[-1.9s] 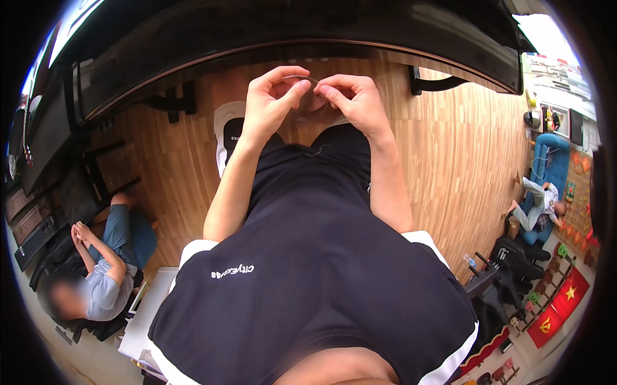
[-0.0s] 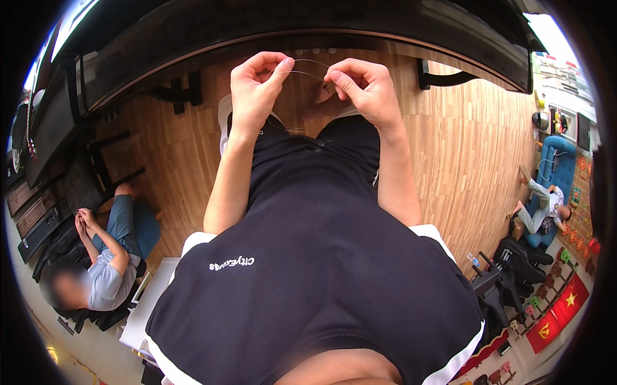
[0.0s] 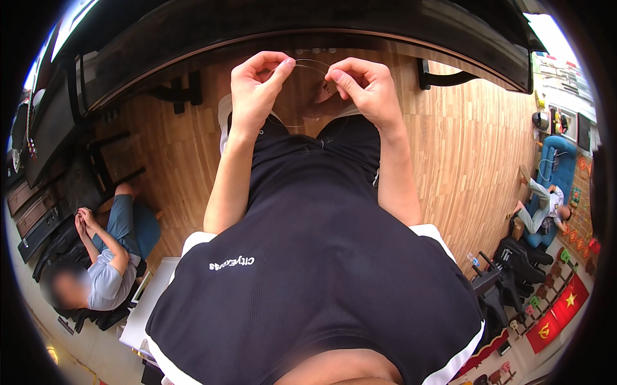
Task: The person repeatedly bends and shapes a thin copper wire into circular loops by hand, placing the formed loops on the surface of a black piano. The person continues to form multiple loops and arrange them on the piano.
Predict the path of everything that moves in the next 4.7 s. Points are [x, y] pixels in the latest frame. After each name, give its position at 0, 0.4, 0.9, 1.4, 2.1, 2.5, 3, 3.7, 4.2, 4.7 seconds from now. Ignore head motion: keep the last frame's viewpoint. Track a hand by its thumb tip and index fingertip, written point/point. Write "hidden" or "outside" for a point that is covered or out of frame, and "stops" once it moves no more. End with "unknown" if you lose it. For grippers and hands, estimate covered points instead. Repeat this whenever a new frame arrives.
thin silver wire string: [309, 61] [312, 31] [345, 22] outside hidden outside hidden hidden hidden outside
left hand: [292, 61]/[291, 58] [284, 69]/[288, 67] [230, 70]/[232, 80] [146, 82]/[158, 89] unknown
right hand: [332, 74]/[328, 77] [370, 56]/[364, 58] [465, 71]/[459, 68] [514, 72]/[508, 66] unknown

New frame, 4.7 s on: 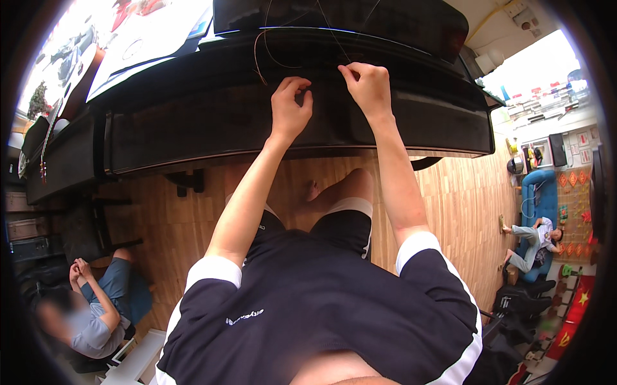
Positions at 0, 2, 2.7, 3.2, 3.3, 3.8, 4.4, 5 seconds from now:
thin silver wire string: [330, 27] outside stops
brass-coloured wire string: hidden [124, 47] [124, 47] hidden hidden hidden hidden [337, 114]

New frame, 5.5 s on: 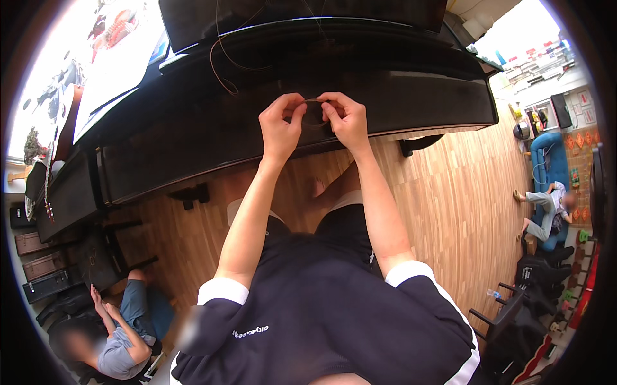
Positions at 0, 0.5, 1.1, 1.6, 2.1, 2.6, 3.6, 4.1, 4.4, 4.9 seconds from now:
brass-coloured wire string: [313, 112] [315, 107] [327, 143] [334, 184] [334, 181] [338, 167] [338, 170] [363, 171] [334, 175] [311, 181]
left hand: [303, 106]/[301, 99] [305, 107]/[301, 97] [317, 140]/[321, 138] [327, 170]/[329, 167] [313, 163]/[327, 169] [301, 162]/[303, 146] [305, 173]/[308, 169] [305, 193]/[302, 194] [343, 199]/[342, 179] [295, 165]/[301, 163]
right hand: [325, 104]/[320, 100] [329, 101]/[325, 94] [338, 143]/[332, 140] [350, 172]/[344, 171] [351, 167]/[345, 167] [360, 158]/[352, 157] [356, 165]/[351, 169] [361, 160]/[360, 167] [348, 165]/[349, 172] [356, 170]/[353, 173]

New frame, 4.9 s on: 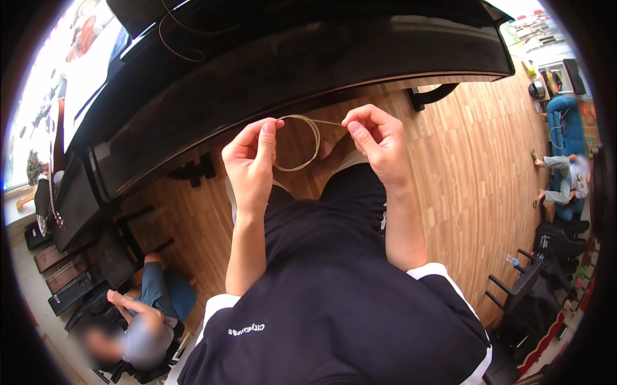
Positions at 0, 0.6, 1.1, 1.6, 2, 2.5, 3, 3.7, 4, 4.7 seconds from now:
brass-coloured wire string: [294, 141] [308, 141] [303, 144] [267, 163] [253, 152] [240, 136] [279, 158] outside [281, 189] outside
left hand: [274, 124]/[281, 121] [295, 136]/[292, 126] [297, 141]/[296, 139] [294, 146]/[295, 148] [293, 141]/[291, 122] [273, 149]/[275, 144] [238, 163]/[245, 163] [104, 200]/[119, 201] [136, 168]/[141, 167] [334, 37]/[338, 32]
right hand: [349, 123]/[347, 127] [338, 129]/[335, 139] [341, 126]/[337, 135] [329, 127]/[330, 124] [323, 130]/[317, 136] [339, 128]/[328, 118] [400, 121]/[395, 122] [479, 114]/[474, 114] [547, 118]/[541, 114] unknown

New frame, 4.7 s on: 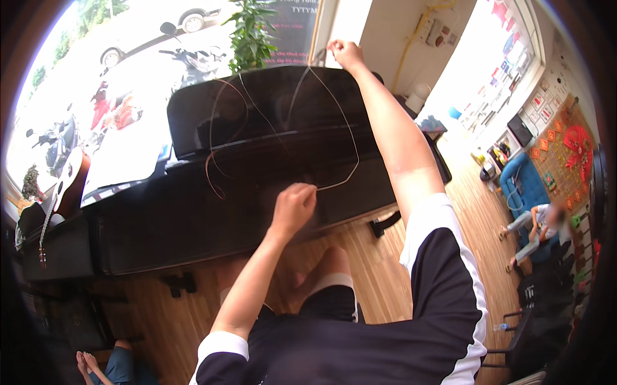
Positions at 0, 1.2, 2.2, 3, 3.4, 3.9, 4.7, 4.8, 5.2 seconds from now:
brass-coloured wire string: [352, 135] [347, 136] [345, 123] [347, 148] stops
left hand: [310, 193]/[313, 190] [310, 169]/[309, 168] [307, 171]/[306, 170] [243, 226]/[243, 227] [115, 156]/[112, 151] [116, 151]/[118, 153] [270, 209]/[270, 201] [274, 212]/[272, 202] [281, 222]/[277, 206]
right hand: [326, 48]/[325, 48] [368, 81]/[362, 79] [334, 162]/[330, 167] [262, 213]/[269, 223] [252, 221]/[255, 224] [269, 213]/[265, 215] [288, 201]/[287, 203] [290, 202]/[289, 204] [294, 202]/[293, 203]

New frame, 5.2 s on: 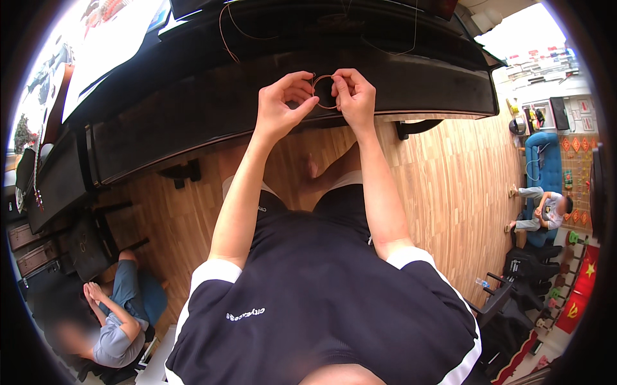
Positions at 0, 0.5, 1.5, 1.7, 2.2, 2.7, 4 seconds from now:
copper wire string: [326, 91] [328, 98] [323, 96] [322, 98] [334, 93] [320, 86] [315, 85]
left hand: [316, 98]/[313, 77] [314, 95]/[316, 83] [314, 100]/[314, 97] [316, 104]/[314, 101] [316, 103]/[319, 98] [308, 90]/[311, 88] [310, 92]/[312, 88]
right hand: [335, 76]/[333, 78] [329, 83]/[327, 83] [328, 90]/[323, 87] [326, 92]/[320, 89] [329, 85]/[325, 82] [328, 81]/[323, 78] [325, 84]/[321, 79]

